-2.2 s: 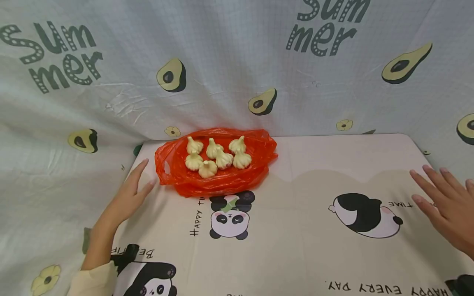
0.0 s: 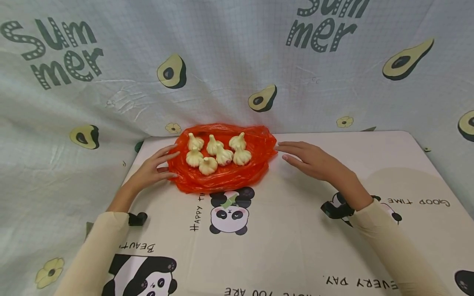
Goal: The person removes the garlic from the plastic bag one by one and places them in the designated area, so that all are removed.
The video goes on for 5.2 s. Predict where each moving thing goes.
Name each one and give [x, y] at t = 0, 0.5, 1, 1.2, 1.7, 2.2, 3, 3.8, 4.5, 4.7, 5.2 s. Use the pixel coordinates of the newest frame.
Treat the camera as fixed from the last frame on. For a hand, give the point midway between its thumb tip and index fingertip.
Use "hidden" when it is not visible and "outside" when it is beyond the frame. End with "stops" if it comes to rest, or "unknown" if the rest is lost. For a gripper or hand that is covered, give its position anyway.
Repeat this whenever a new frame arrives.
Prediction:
white garlic bulb: [242, 157] [242, 157] [242, 157] [242, 157] [242, 157] [242, 157] [242, 157] [244, 156] [256, 151] [261, 149] [271, 149]
right hand: [277, 154] [252, 150] [239, 148] [238, 147] [236, 149] [236, 150] [235, 151] [232, 154] [245, 150] [250, 148] [261, 148]

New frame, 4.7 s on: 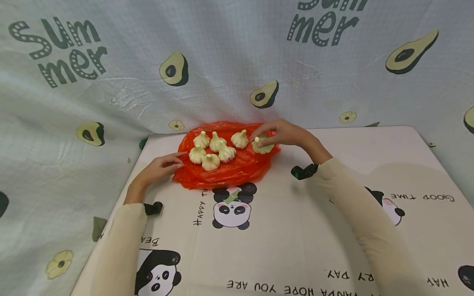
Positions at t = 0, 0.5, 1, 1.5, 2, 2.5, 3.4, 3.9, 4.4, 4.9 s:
white garlic bulb: [262, 145] [272, 145] [282, 144] [299, 144] [309, 143] [313, 143] [321, 142] [321, 143] [315, 141] [313, 144]
right hand: [252, 144] [263, 144] [274, 142] [291, 141] [301, 139] [305, 139] [313, 136] [314, 136] [309, 135] [305, 139]

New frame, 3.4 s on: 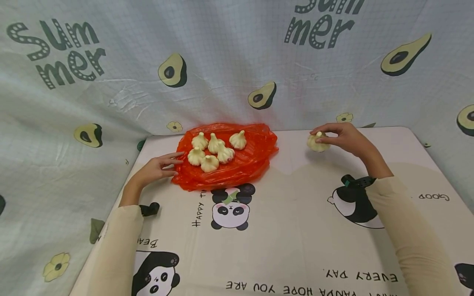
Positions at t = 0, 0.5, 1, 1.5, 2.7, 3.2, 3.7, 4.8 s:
white garlic bulb: [318, 142] [318, 143] [312, 142] [310, 144] stops
right hand: [311, 137] [311, 137] [306, 136] [303, 139] [300, 129] [283, 130] [262, 134] [229, 142]

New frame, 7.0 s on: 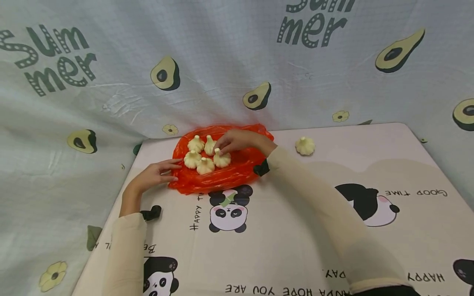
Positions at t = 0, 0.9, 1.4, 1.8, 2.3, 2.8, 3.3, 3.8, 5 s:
white garlic bulb: [222, 159] [240, 161] [255, 163] [262, 160] [275, 153] [289, 153] [299, 157] [307, 166] [331, 150]
right hand: [214, 155] [229, 157] [245, 160] [255, 157] [269, 153] [283, 152] [292, 157] [302, 164] [327, 147]

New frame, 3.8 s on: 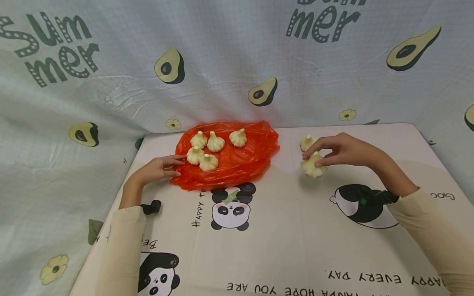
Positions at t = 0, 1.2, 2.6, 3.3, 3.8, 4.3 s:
white garlic bulb: [313, 165] [338, 149] [334, 143] [331, 143] stops
right hand: [308, 162] [334, 145] [328, 136] [322, 136] [326, 136] [328, 138]

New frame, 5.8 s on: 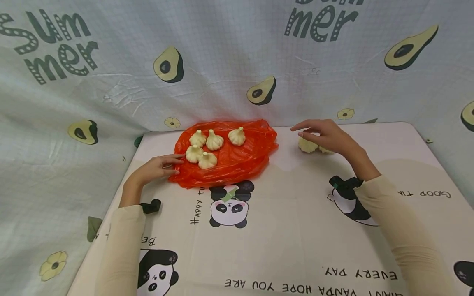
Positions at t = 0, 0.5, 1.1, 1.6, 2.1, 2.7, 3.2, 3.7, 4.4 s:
right hand: [292, 134] [272, 135] [252, 136] [244, 139] [235, 143] [218, 146] [208, 148] [201, 155] [199, 152]

